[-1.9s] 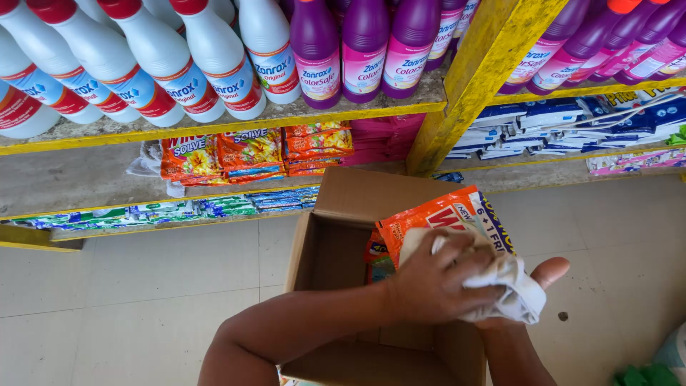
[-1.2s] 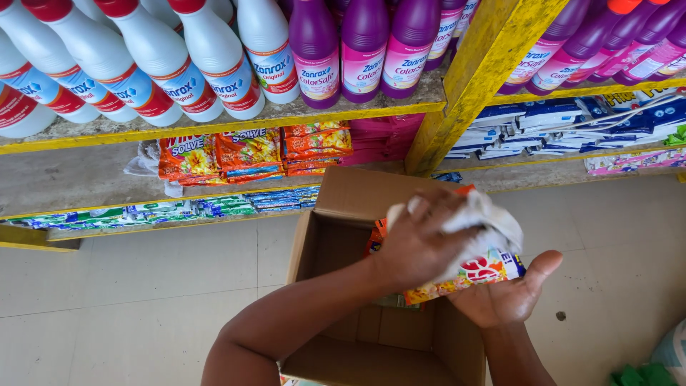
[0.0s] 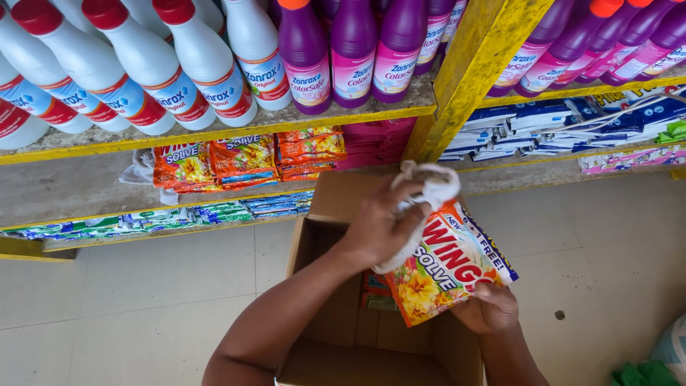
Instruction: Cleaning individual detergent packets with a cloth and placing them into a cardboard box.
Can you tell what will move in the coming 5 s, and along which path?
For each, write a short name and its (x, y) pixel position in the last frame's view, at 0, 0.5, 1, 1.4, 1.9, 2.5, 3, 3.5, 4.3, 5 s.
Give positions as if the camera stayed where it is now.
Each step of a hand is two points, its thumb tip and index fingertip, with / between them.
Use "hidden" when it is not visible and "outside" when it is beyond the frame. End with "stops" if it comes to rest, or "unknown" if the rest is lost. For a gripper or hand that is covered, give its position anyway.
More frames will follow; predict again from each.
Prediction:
white cloth: (429, 195) (365, 266) (365, 285) (357, 280) (361, 271) (374, 259) (356, 268) (371, 215) (431, 203) (424, 192)
orange Wings Solve detergent packet strip: (446, 264) (448, 273) (440, 268) (441, 250) (443, 241) (454, 249) (435, 259) (420, 258) (449, 232) (451, 250)
left hand: (424, 211)/(424, 191) (415, 238)/(413, 242) (422, 264)/(406, 266) (409, 264)/(400, 258) (415, 250)/(411, 242) (426, 230)/(416, 238) (408, 271)/(394, 267) (396, 184)/(387, 188) (436, 198)/(436, 179) (471, 227)/(474, 212)
right hand: (477, 293)/(462, 250) (473, 286)/(472, 255) (460, 283)/(457, 265) (450, 272)/(452, 260) (455, 260)/(456, 249) (498, 258)/(477, 251) (523, 228)/(465, 224) (466, 248)/(445, 239) (526, 213)/(452, 207) (539, 248)/(444, 234)

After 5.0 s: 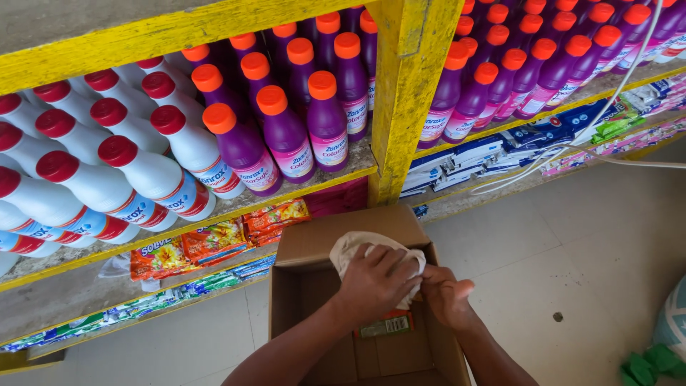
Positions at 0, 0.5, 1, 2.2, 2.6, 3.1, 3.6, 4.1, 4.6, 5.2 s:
white cloth: (370, 251) (372, 256) (382, 265) (380, 264) (380, 262) (379, 252) (373, 269) (389, 266) (370, 277) (389, 252)
orange Wings Solve detergent packet strip: (405, 298) (410, 272) (411, 277) (410, 272) (409, 274) (405, 302) (409, 274) (408, 275) (408, 276) (405, 295)
left hand: (417, 276)/(415, 262) (393, 259)/(392, 253) (392, 265)/(397, 253) (388, 241)/(384, 238) (400, 247)/(397, 234) (424, 286)/(417, 252) (389, 259)/(372, 244) (432, 298)/(416, 269) (390, 266)/(375, 251) (432, 313)/(425, 261)
right hand: (475, 287)/(400, 280) (479, 270)/(411, 255) (480, 278)/(399, 265) (482, 267)/(412, 253) (448, 274)/(405, 257) (458, 276)/(408, 275) (476, 257)/(415, 254) (449, 270)/(416, 277) (487, 262)/(416, 256) (458, 279)/(408, 284)

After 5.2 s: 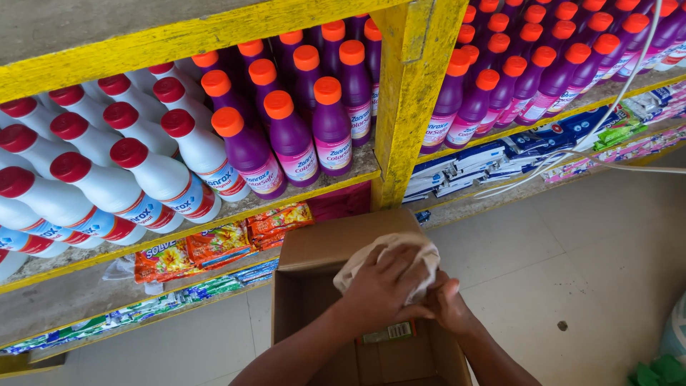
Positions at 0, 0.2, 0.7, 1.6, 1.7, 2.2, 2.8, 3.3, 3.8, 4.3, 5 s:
white cloth: (391, 255) (378, 259) (377, 271) (361, 276) (355, 255) (394, 287) (357, 283) (389, 276) (378, 298) (367, 308) (390, 319)
orange Wings Solve detergent packet strip: (407, 299) (406, 306) (414, 278) (409, 275) (401, 273) (402, 282) (394, 292) (388, 317) (410, 285) (417, 295) (388, 335)
left hand: (434, 315)/(427, 264) (415, 302)/(412, 262) (377, 268)/(375, 239) (368, 255)/(360, 243) (356, 237)/(342, 220) (420, 296)/(415, 247) (371, 256)/(356, 248) (392, 311)/(403, 270) (367, 296)/(371, 282) (371, 313)/(359, 299) (412, 309)/(425, 277)
right hand: (460, 283)/(410, 288) (472, 288)/(401, 284) (502, 264)/(424, 256) (504, 267)/(428, 255) (499, 263)/(428, 252) (499, 269)/(408, 249) (464, 307)/(394, 298) (478, 310)/(396, 300) (458, 275)/(409, 277) (451, 277)/(402, 297) (488, 312)/(419, 293)

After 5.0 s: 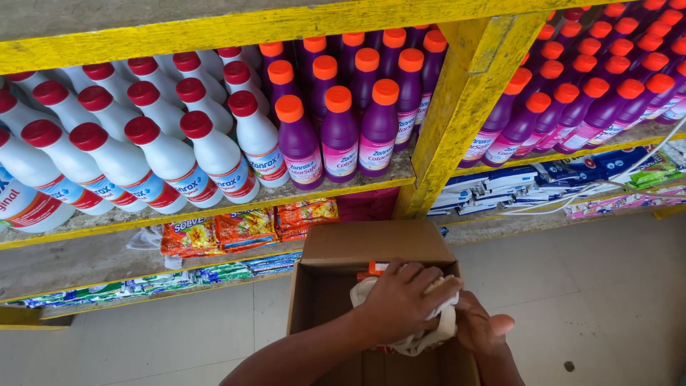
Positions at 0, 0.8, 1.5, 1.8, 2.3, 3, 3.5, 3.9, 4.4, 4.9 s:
white cloth: (416, 317) (385, 289) (398, 278) (380, 282) (401, 298) (396, 286) (400, 323) (414, 294) (404, 293) (370, 286)
orange Wings Solve detergent packet strip: (407, 335) (418, 338) (431, 304) (412, 341) (434, 318) (432, 292) (440, 304) (426, 326) (408, 350) (400, 361)
left hand: (438, 311)/(457, 280) (433, 314)/(460, 287) (399, 264)/(401, 246) (453, 325)/(460, 279) (408, 299)/(410, 264) (402, 285)/(403, 272) (401, 327)/(432, 315) (447, 312)/(451, 281) (425, 282)/(454, 267) (435, 310)/(446, 302)
right hand: (513, 325)/(442, 297) (500, 308)/(446, 304) (530, 303)/(459, 283) (497, 315)/(432, 292) (521, 312)/(446, 295) (443, 301)/(456, 295) (516, 274)/(447, 267) (531, 299)/(436, 273) (525, 323)/(423, 282) (474, 358)/(419, 302)

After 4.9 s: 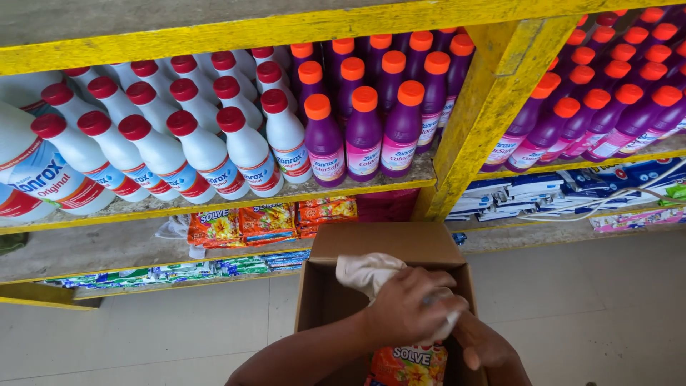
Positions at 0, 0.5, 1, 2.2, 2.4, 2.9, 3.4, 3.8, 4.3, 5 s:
white cloth: (384, 279) (416, 298) (403, 311) (414, 307) (411, 294) (416, 308) (403, 282) (397, 296) (404, 298) (397, 289)
orange Wings Solve detergent packet strip: (409, 356) (411, 350) (424, 334) (426, 336) (433, 340) (425, 338) (429, 339) (423, 334) (420, 330) (417, 352)
left hand: (447, 307)/(459, 299) (447, 311)/(453, 281) (406, 296)/(420, 282) (432, 296)/(428, 255) (460, 342)/(459, 333) (417, 325)/(425, 289) (433, 317)/(440, 291) (399, 318)/(413, 294) (415, 308)/(420, 299) (446, 362)/(478, 312)
right hand: (485, 357)/(431, 301) (500, 366)/(453, 306) (487, 308)/(442, 295) (513, 351)/(436, 293) (497, 374)/(423, 318) (506, 350)/(436, 296) (518, 351)/(432, 298) (477, 352)/(430, 303) (496, 297)/(435, 304) (448, 325)/(432, 305)

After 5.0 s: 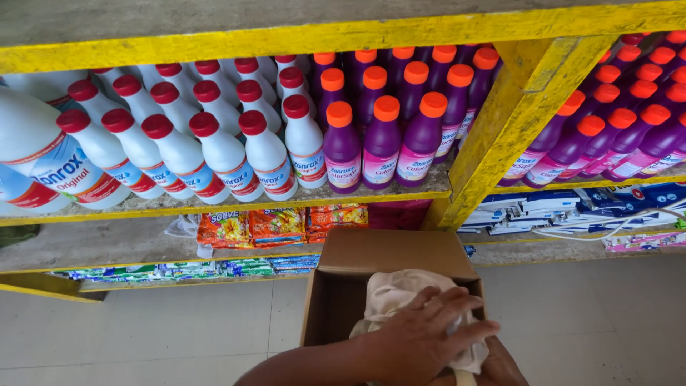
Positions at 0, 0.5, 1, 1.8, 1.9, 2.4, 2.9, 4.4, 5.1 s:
white cloth: (407, 298) (410, 304) (412, 293) (410, 319) (411, 321) (403, 332) (425, 311) (453, 317) (426, 310)
orange Wings Solve detergent packet strip: (423, 363) (420, 383) (437, 335) (432, 344) (430, 344) (449, 342) (433, 344) (456, 361) (453, 344)
left hand: (455, 375)/(490, 325) (458, 350)/(473, 310) (421, 298)/(435, 267) (392, 311)/(425, 293) (392, 311)/(421, 301) (423, 376)/(452, 377) (484, 375)/(504, 342) (484, 314)/(490, 296) (447, 274)/(437, 240)
right hand: (455, 336)/(438, 315) (511, 306)/(451, 302) (553, 315)/(463, 294) (481, 323)/(461, 316) (486, 315)/(456, 311) (474, 311)/(466, 292) (526, 295)/(467, 296) (555, 308)/(470, 287) (562, 322)/(461, 290)

